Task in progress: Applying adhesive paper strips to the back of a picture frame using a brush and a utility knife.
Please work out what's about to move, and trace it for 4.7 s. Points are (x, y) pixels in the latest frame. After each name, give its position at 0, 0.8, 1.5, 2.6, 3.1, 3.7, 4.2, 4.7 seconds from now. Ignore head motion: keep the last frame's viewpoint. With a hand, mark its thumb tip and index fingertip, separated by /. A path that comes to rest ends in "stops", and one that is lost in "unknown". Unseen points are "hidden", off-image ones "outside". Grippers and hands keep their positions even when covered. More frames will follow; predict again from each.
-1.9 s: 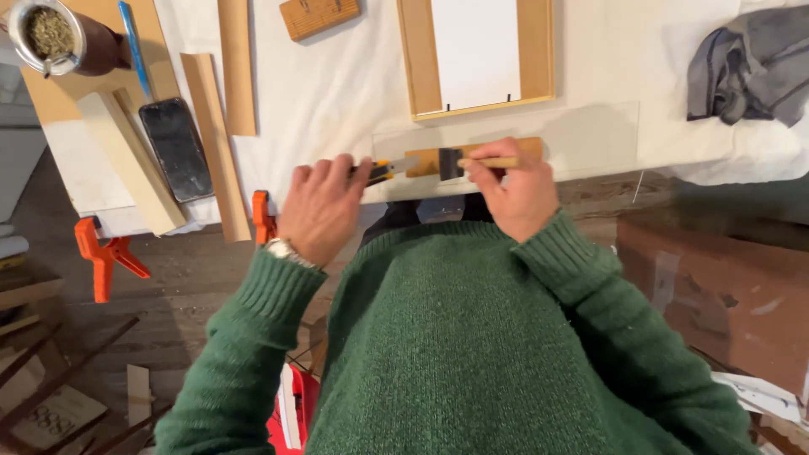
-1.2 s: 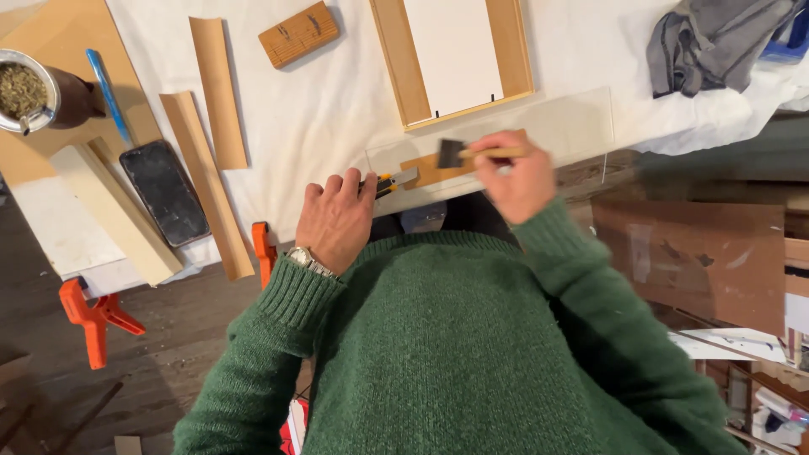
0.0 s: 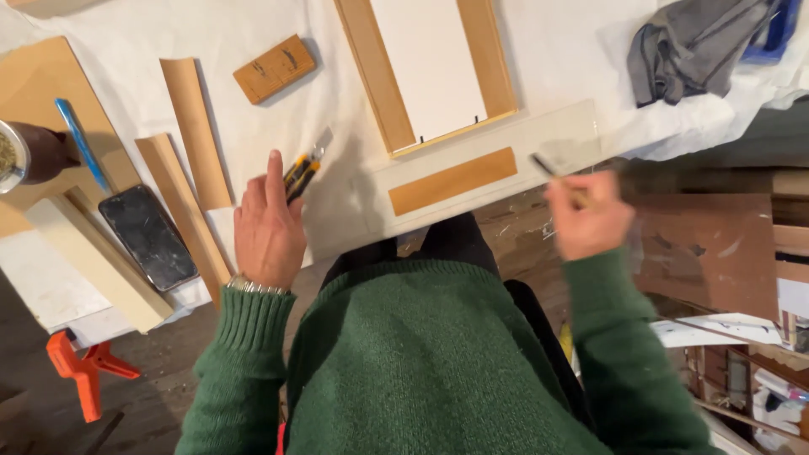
black foam brush with wooden handle: (560, 182) (386, 210) (546, 156) (604, 177) (798, 15) outside outside outside
left hand: (301, 206)/(276, 157) (303, 196)/(281, 148) (304, 197)/(283, 148) (304, 199)/(284, 149) (318, 186)/(308, 184) (397, 217)/(394, 247) (413, 209)/(403, 220) (484, 190)/(470, 185)
right hand: (561, 179)/(573, 181) (399, 224)/(406, 225) (518, 164)/(529, 167) (597, 169)/(606, 174) (783, 62)/(786, 38) outside (553, 162)/(540, 166) (549, 165)/(540, 171)

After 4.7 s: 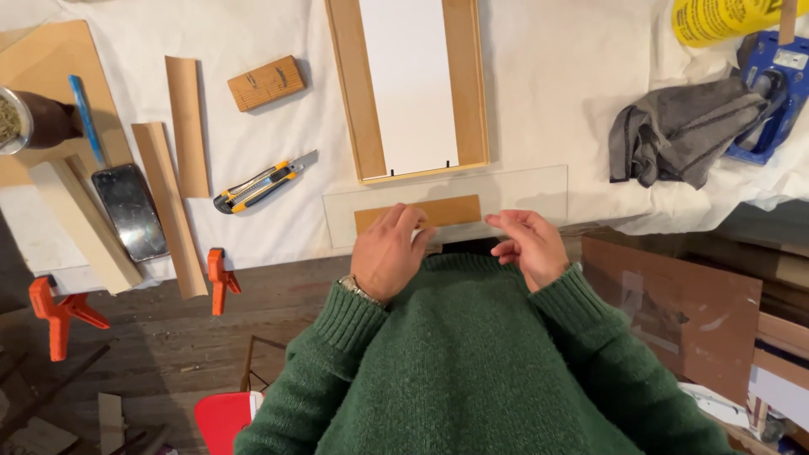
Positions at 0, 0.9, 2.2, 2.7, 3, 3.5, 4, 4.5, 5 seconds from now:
brown adhesive paper strip: (421, 211) (461, 230) (434, 161) (437, 159) (437, 160) (434, 161) (433, 157) stops
left hand: (430, 231)/(418, 223) (480, 250)/(477, 240) (365, 180)/(352, 181) (361, 168)/(337, 167) (360, 167)/(336, 166) (356, 172)/(345, 167) (361, 180)/(356, 160) stops
right hand: (509, 216)/(504, 218) (478, 244)/(479, 183) (477, 161)/(487, 148) (479, 158)/(488, 149) (480, 159)/(489, 151) (480, 159)/(489, 151) (486, 155)/(499, 154) (490, 147)/(502, 145) (489, 148)/(501, 146)

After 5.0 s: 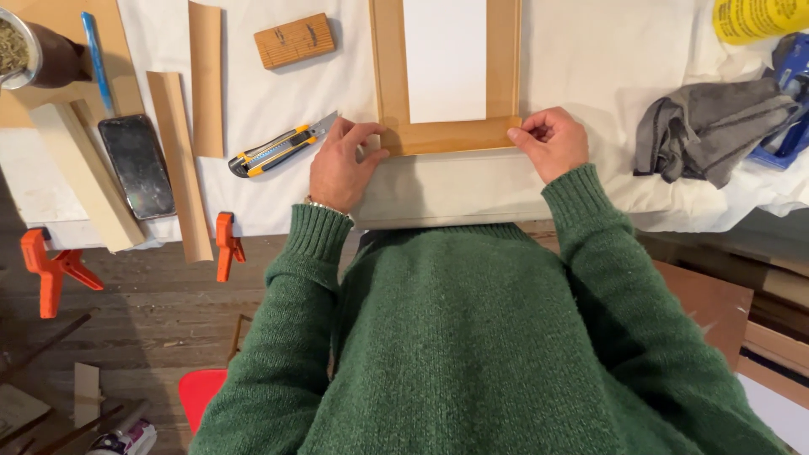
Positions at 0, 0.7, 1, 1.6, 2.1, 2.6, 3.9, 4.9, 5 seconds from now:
left hand: (384, 154)/(381, 132) (384, 154)/(381, 130) (385, 152)/(382, 129) (385, 149)/(383, 125) (367, 148)/(368, 126) (336, 162)/(330, 146) (357, 165)/(348, 160) (332, 188)/(325, 182) (332, 188)/(325, 180)
right hand: (513, 131)/(525, 130) (513, 134)/(528, 128) (516, 136)/(536, 129) (478, 193)/(530, 144) (419, 190)/(459, 128) (442, 155)/(490, 106) (392, 143)/(403, 144) (393, 132)/(404, 134) (394, 135)/(406, 137)

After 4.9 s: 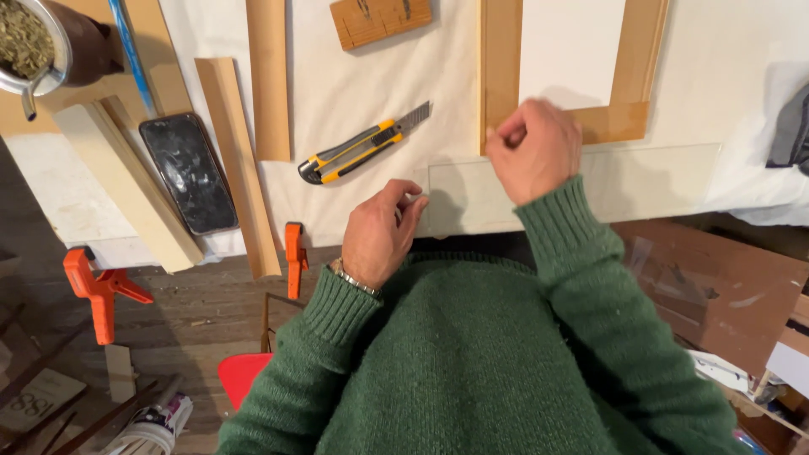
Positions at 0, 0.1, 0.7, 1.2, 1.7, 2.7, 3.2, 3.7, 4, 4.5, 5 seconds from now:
gray cloth: (791, 130) (791, 130) (791, 130) (791, 130) (791, 130) (791, 130) (791, 130) (791, 130) (791, 130) outside (807, 154)
left hand: (424, 202)/(413, 193) (423, 201)/(412, 191) (427, 199)/(414, 190) (436, 197)/(425, 187) (450, 168)/(439, 161) (510, 194)/(500, 180) (517, 194)/(504, 181) (533, 205)/(517, 208) (580, 210)/(554, 226) (705, 205)/(666, 198) outside
right hand: (492, 131)/(512, 137) (493, 135)/(513, 141) (492, 122)/(514, 129) (488, 161)/(496, 158) (676, 140)/(686, 146) (648, 118)/(686, 101) (642, 119)/(686, 108) (671, 163)/(717, 148) outside outside outside

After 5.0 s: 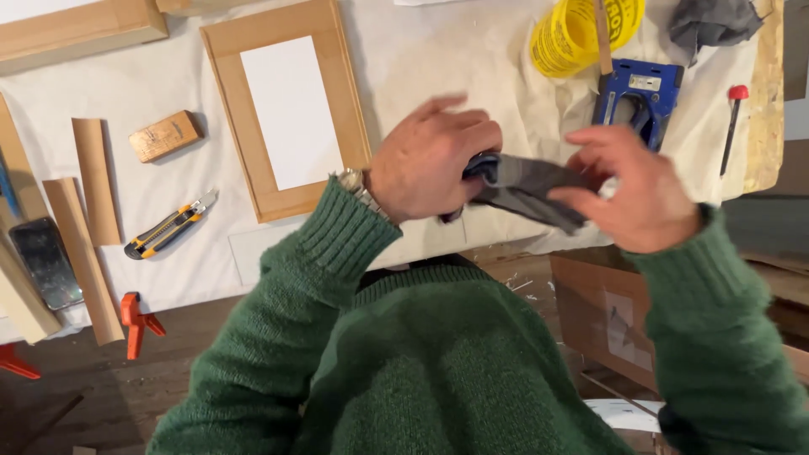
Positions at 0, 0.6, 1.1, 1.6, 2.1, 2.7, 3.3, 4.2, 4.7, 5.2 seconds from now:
gray cloth: (525, 190) (487, 225) (479, 271) (445, 229) (350, 257) (385, 185) (289, 214) (297, 210) (313, 199) (295, 197)
left hand: (479, 182)/(484, 159) (479, 255)/(469, 208) (457, 298)/(436, 280) (432, 257)/(416, 240) (340, 268)/(342, 241) (218, 156)/(226, 178) (225, 157)/(229, 176) stops
right hand: (555, 196)/(570, 159) (495, 209)/(484, 186) (464, 214)/(457, 203) (446, 244)/(445, 218) (342, 282)/(331, 240) (358, 200)/(372, 190) (284, 219)/(301, 214) (280, 221)/(303, 217) (303, 203)/(320, 198) (286, 207)/(294, 194)

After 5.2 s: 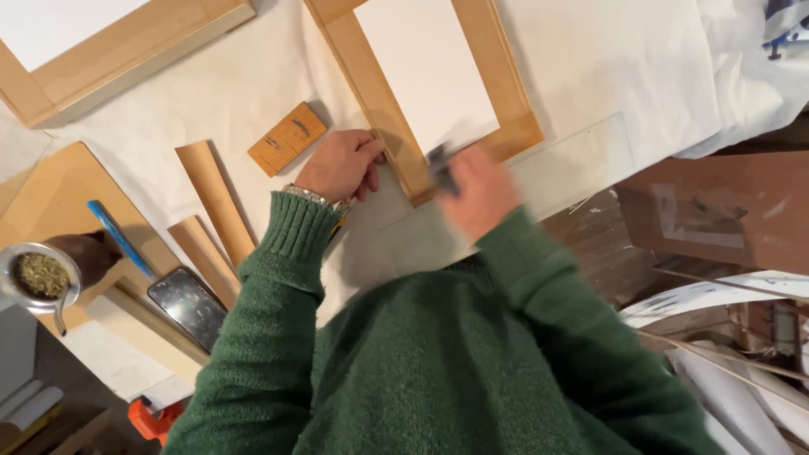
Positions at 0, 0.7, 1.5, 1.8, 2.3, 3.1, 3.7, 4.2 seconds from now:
brown adhesive paper strip: (493, 145) (493, 145) (493, 145) (493, 145) (500, 190) outside outside outside
wooden picture frame with white backing: (426, 75) (426, 75) (426, 75) (439, 75) (441, 94) outside outside outside
gray cloth: (442, 169) (534, 121) (687, 45) (687, 45) (687, 45) hidden hidden hidden
left hand: (378, 142)/(379, 168) (378, 142)/(381, 168) (370, 130)/(333, 107) (370, 139)/(341, 110) (349, 182)/(342, 146) outside outside outside
right hand: (449, 183)/(460, 165) (530, 137)/(551, 127) (568, 50)/outside (560, 56)/(525, 10) (583, 30)/(525, 6) outside outside outside

